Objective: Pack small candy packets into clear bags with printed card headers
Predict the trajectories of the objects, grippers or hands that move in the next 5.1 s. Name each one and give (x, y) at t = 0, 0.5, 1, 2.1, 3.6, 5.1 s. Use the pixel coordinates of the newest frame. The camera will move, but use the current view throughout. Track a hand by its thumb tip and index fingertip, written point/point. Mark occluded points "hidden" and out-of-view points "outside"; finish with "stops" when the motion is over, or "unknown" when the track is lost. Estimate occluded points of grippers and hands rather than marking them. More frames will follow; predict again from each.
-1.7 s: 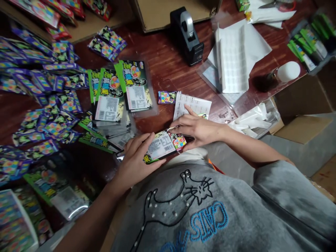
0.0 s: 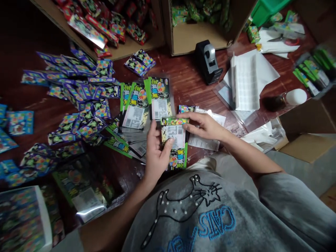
clear bag with green and black card: (174, 145) (169, 148) (170, 147) (182, 150) (194, 134) (173, 161)
white sticker sheet: (207, 130) (207, 130) (207, 130) (207, 130) (201, 111) (201, 115)
left hand: (172, 140)/(156, 120) (157, 136)/(158, 131) (157, 131)/(151, 122) (177, 139)/(172, 138) (200, 98)/(192, 89) (173, 148)/(160, 141)
right hand: (184, 128)/(174, 120) (177, 134)/(175, 122) (177, 133)/(180, 127) (191, 139)/(186, 137) (209, 92)/(207, 80) (172, 148)/(159, 122)

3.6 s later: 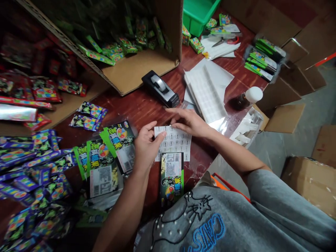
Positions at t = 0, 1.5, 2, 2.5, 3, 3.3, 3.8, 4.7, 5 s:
clear bag with green and black card: (172, 178) (157, 228) outside outside outside outside (151, 245) outside outside
left hand: (166, 131)/(157, 122) (153, 208)/(137, 204) outside outside/(122, 245) outside/(127, 235) outside/(124, 241) (131, 221)/(128, 212) (138, 236)/(139, 225) (130, 238)/(133, 227)
right hand: (172, 125)/(166, 113) (153, 204)/(124, 191) (149, 223)/(151, 165) (140, 239)/(112, 213) (152, 233)/(141, 194) (148, 234)/(143, 193) (149, 204)/(138, 168) (148, 229)/(116, 218) (130, 251)/(114, 248)

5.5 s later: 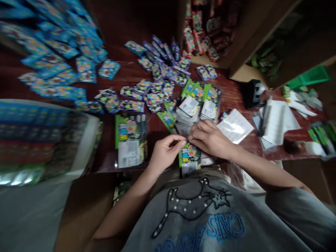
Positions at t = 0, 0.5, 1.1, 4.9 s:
clear bag with green and black card: (190, 158) (129, 138) (119, 129) (119, 129)
clear bag with green and black card: (191, 102) (191, 102) (181, 106) (183, 130)
left hand: (185, 141)/(186, 140) (151, 151)/(122, 135) (160, 125)/(148, 114) (198, 111)/(208, 101)
right hand: (191, 141)/(189, 138) (124, 111)/(125, 110) (187, 131)/(180, 127) (241, 77)/(241, 76)

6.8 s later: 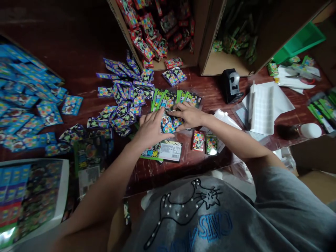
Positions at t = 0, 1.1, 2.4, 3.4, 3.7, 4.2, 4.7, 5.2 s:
clear bag with green and black card: (160, 150) (151, 175) (157, 168) (164, 175) (161, 176) (168, 170) stops
blue candy packet: (169, 127) (163, 130) (181, 156) (203, 160) (198, 165) (195, 163) (191, 161) (194, 165)
purple candy packet: (166, 120) (154, 126) (176, 150) (201, 153) (195, 157) (193, 146) (186, 151) (189, 155)
left hand: (171, 135)/(163, 109) (163, 176)/(147, 160) (166, 170)/(158, 152) (176, 168)/(184, 154) (173, 165)/(178, 160) (177, 160)/(176, 153) (179, 170)/(172, 150) (179, 171)/(177, 152)
right hand: (178, 130)/(168, 113) (168, 138)/(151, 122) (181, 158)/(171, 142) (200, 167)/(196, 149) (197, 173)/(191, 156) (194, 158)/(187, 143) (190, 167)/(184, 152) (194, 173)/(186, 155)

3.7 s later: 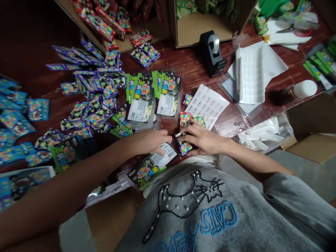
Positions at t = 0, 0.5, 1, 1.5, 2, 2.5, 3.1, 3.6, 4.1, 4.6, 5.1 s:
clear bag with green and black card: (152, 165) (156, 158) (153, 156) (155, 156) (149, 152) (154, 152) (148, 166) (159, 144) (159, 139) (166, 142) (162, 144)
blue candy packet: (185, 148) (181, 146) (177, 145) (180, 147) hidden hidden hidden hidden hidden hidden hidden
purple candy packet: (182, 140) (178, 129) (171, 135) (174, 139) (177, 140) hidden hidden hidden hidden hidden hidden
red candy packet: (185, 120) (185, 120) (185, 120) (185, 120) (185, 120) (185, 120) (179, 128) (158, 94) (158, 117) (173, 123) hidden
left hand: (163, 152)/(168, 146) (164, 146)/(162, 140) (168, 156)/(157, 138) (168, 157)/(160, 138) (164, 154)/(153, 135) (165, 154)/(158, 135) (159, 149)/(162, 144) (160, 133)/(155, 124) (157, 134)/(150, 118) (165, 137)/(162, 118) (160, 135)/(159, 126)
right hand: (186, 155)/(178, 140) (180, 141)/(171, 127) (178, 151)/(168, 137) (182, 156)/(171, 140) (177, 153)/(170, 125) (177, 161)/(169, 138) (183, 141)/(168, 115) (164, 99)/(161, 88) (167, 118)/(170, 119) (176, 124)/(167, 124) (192, 132)/(185, 105)

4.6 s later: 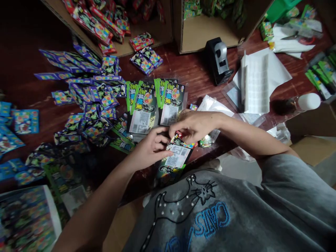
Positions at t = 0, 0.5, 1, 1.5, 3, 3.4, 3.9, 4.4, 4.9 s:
clear bag with green and black card: (173, 160) (169, 160) (173, 163) (165, 172) (167, 172) (173, 168) (184, 148) (185, 138) (185, 138)
white sticker sheet: (214, 110) (214, 110) (214, 110) (214, 110) (214, 110) (214, 110) (210, 116) (211, 118) (213, 119)
green candy packet: (206, 141) (207, 135) (196, 124) (164, 145) hidden hidden hidden hidden hidden
left hand: (171, 152)/(167, 131) (165, 149)/(163, 139) (171, 148)/(157, 137) (162, 158)/(153, 148) unknown
right hand: (183, 140)/(173, 139) (200, 148)/(192, 119) (189, 140)/(190, 112) (167, 141)/(164, 135) (168, 154)/(166, 151) (170, 145)/(173, 143) (204, 102)/(205, 97) (202, 104)/(205, 102) (212, 86)/(212, 89)

